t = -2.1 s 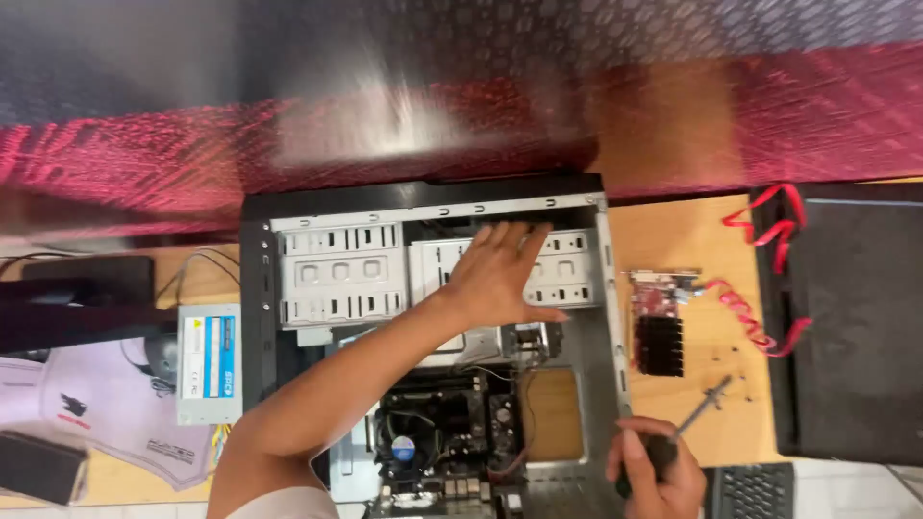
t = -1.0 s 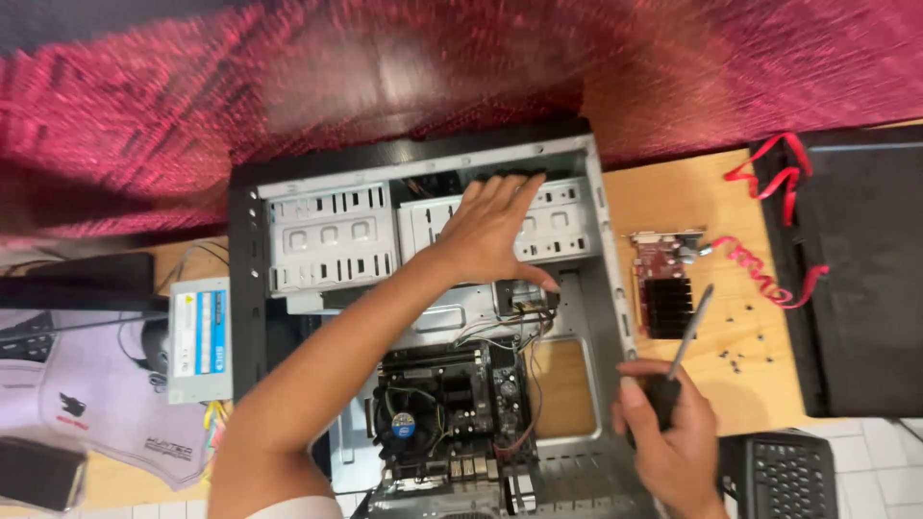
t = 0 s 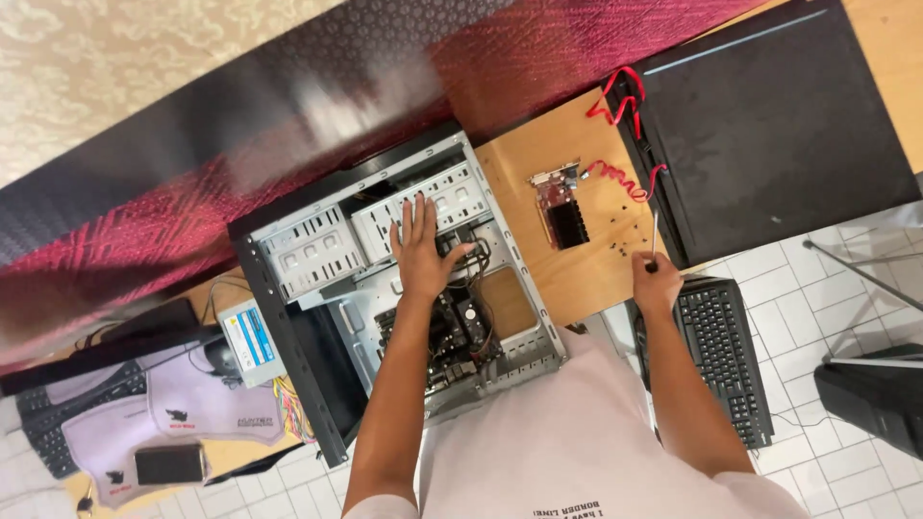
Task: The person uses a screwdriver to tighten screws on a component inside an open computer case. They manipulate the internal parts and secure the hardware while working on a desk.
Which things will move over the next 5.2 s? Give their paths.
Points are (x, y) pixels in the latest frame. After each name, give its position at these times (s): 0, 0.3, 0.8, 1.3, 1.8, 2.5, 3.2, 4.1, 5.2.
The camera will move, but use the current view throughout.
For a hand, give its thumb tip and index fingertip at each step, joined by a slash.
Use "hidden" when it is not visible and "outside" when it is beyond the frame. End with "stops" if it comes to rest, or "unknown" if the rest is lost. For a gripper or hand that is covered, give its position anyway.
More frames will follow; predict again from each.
left hand: (472, 243)/(430, 200) (477, 246)/(431, 199) (478, 246)/(431, 199) (483, 250)/(456, 226) (491, 245)/(460, 233) (481, 252)/(458, 236) (484, 253)/(458, 236) (466, 272)/(468, 274) (478, 281)/(477, 280)
right hand: (634, 255)/(638, 258) (631, 244)/(632, 241) (626, 263)/(630, 258) (626, 266)/(637, 258) (625, 256)/(634, 254) (627, 257)/(636, 256) (631, 266)/(638, 260) (627, 262)/(631, 253) (654, 247)/(648, 253)

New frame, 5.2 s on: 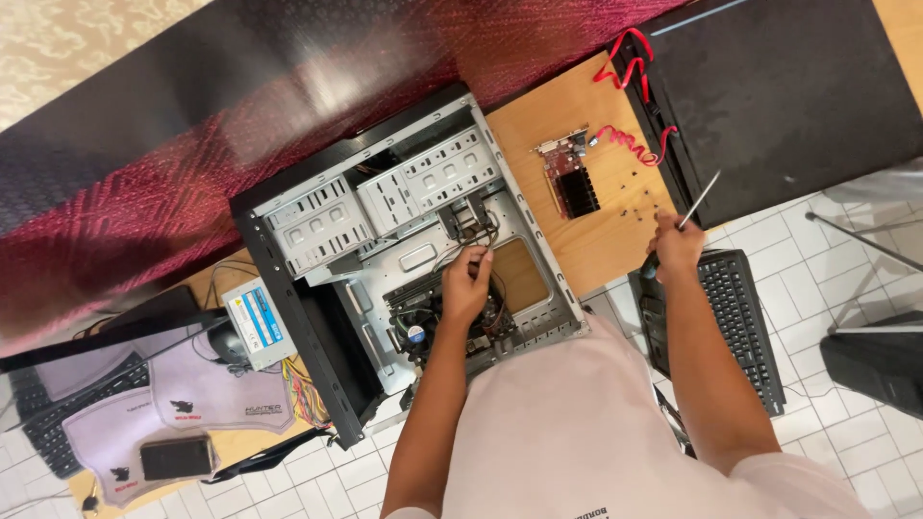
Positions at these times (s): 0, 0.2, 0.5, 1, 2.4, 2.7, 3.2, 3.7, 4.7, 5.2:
black-handled screwdriver: (681, 226) (668, 244) (662, 225) (660, 227) (588, 251) (519, 274) (497, 271) (465, 304) (465, 300) (467, 296)
small screw: hidden hidden hidden hidden hidden (491, 275) (454, 281) (416, 286) (416, 290) (421, 283)
left hand: (488, 253)/(487, 252) (488, 256)/(485, 255) (487, 256)/(485, 255) (485, 256)/(483, 256) (556, 290)/(536, 252) (497, 283)/(487, 274) (437, 286)/(451, 292) (411, 285)/(429, 287) (406, 286)/(424, 292) (419, 280)/(419, 272)
right hand: (663, 213)/(658, 220) (650, 232)/(649, 240) (642, 215)/(640, 220) (650, 224)/(645, 222) (559, 250)/(561, 257) (494, 270)/(495, 277) (478, 278)/(480, 276) (465, 311)/(452, 302) (467, 311)/(455, 295) (470, 308)/(458, 290)

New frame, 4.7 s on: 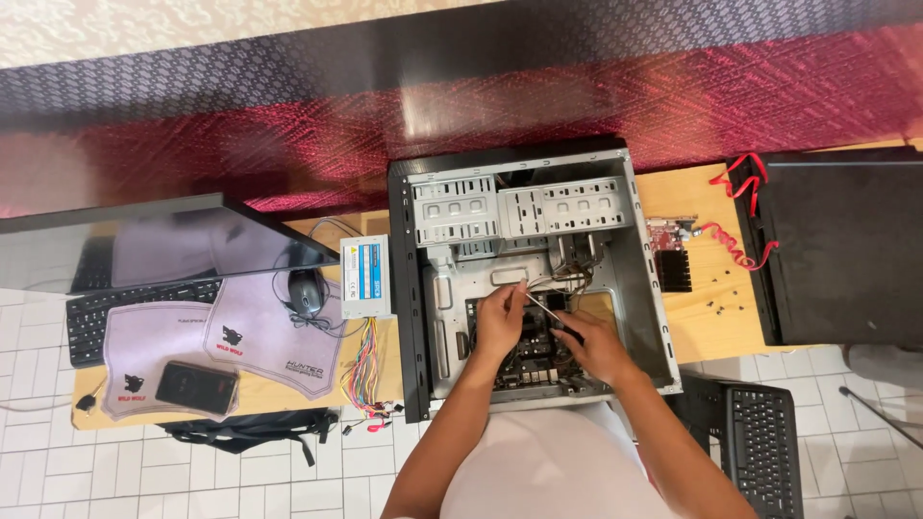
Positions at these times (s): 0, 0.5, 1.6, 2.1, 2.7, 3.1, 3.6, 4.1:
black-handled screwdriver: (558, 320) (559, 317) (572, 310) (583, 309) (587, 297) stops
small screw: (524, 291) (524, 289) (542, 275) (553, 272) (555, 260) (557, 263) stops
left hand: (518, 284)/(528, 297) (524, 286)/(523, 280) (540, 266)/(540, 264) (554, 262)/(553, 261) (555, 254)/(558, 255) (557, 253)/(560, 256) stops
right hand: (557, 331)/(549, 312) (557, 330)/(552, 310) (571, 319)/(565, 302) (578, 318)/(573, 299) (584, 311)/(579, 295) stops

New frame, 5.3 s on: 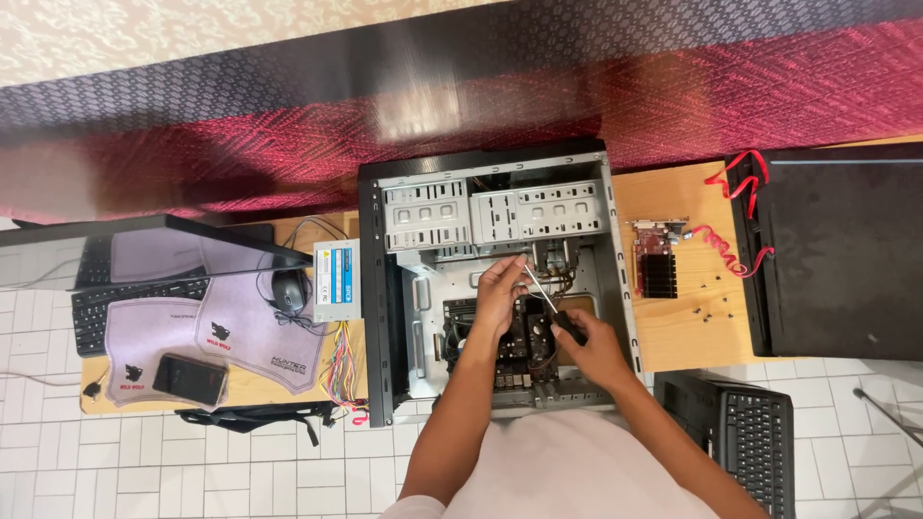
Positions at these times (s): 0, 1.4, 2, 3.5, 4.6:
black-handled screwdriver: (555, 310) (578, 272) (636, 171) (607, 167) (591, 159)
small screw: (524, 264) (549, 215) hidden hidden hidden
left hand: (522, 259)/(525, 257) (576, 276)/(547, 243) (578, 266)/(558, 245) stops
right hand: (553, 328)/(559, 316) (581, 293)/(579, 273) (655, 181)/(655, 165) (615, 149)/(625, 154) (581, 161)/(603, 153)

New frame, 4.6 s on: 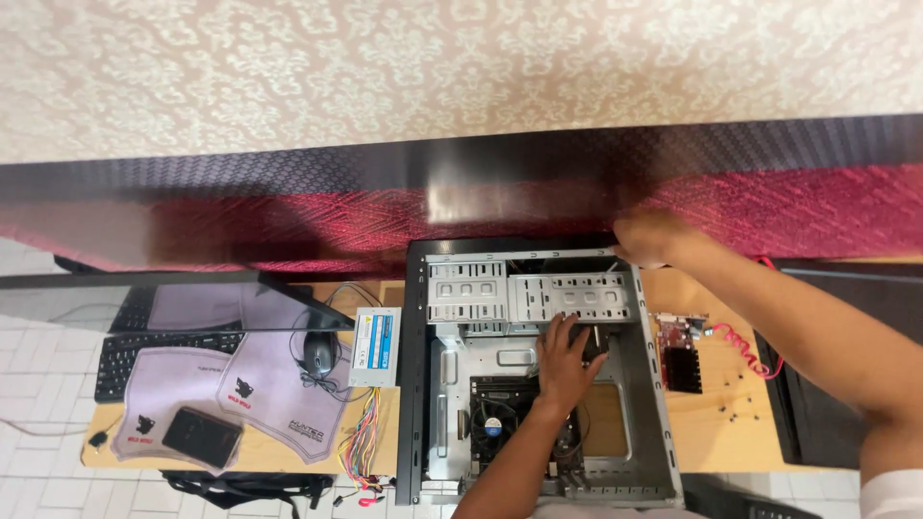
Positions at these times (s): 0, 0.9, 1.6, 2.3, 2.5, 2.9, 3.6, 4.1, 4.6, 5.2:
left hand: (605, 353)/(587, 333) (607, 391)/(600, 339) (613, 389)/(607, 339) (618, 395)/(600, 336) (621, 396)/(601, 336) stops
right hand: (613, 256)/(633, 251) (626, 268)/(635, 251) (617, 259)/(636, 254) (628, 261)/(647, 247) (627, 272)/(646, 256) (617, 272)/(634, 258) (602, 261)/(620, 253) (617, 265)/(638, 264) (621, 255)/(643, 244) (632, 260)/(645, 245)

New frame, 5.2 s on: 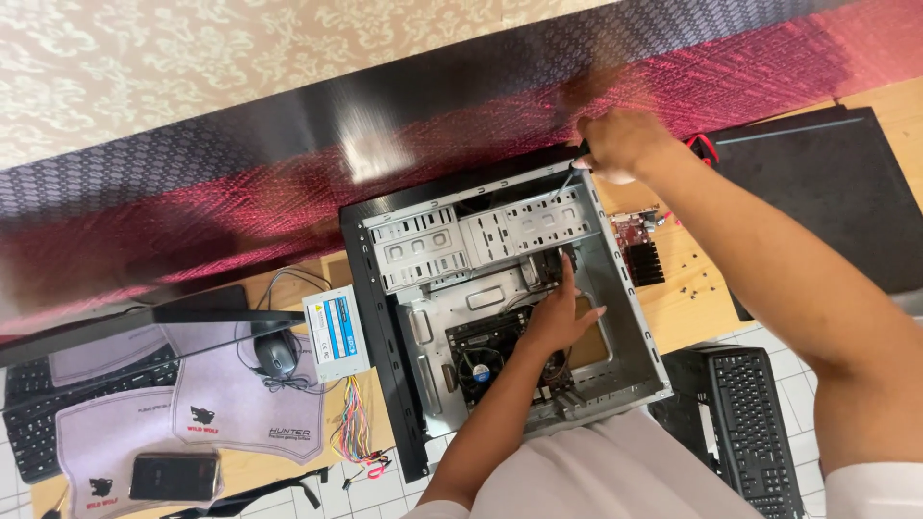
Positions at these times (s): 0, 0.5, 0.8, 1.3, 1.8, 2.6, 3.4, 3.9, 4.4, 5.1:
right hand: (582, 169)/(592, 149) (583, 175)/(592, 158) (582, 166)/(593, 152) (581, 182)/(587, 162) (580, 167)/(597, 156) (576, 170)/(574, 113) (584, 158)/(596, 155) (576, 178)/(588, 172) (573, 187)/(589, 175) (567, 183)/(588, 171)

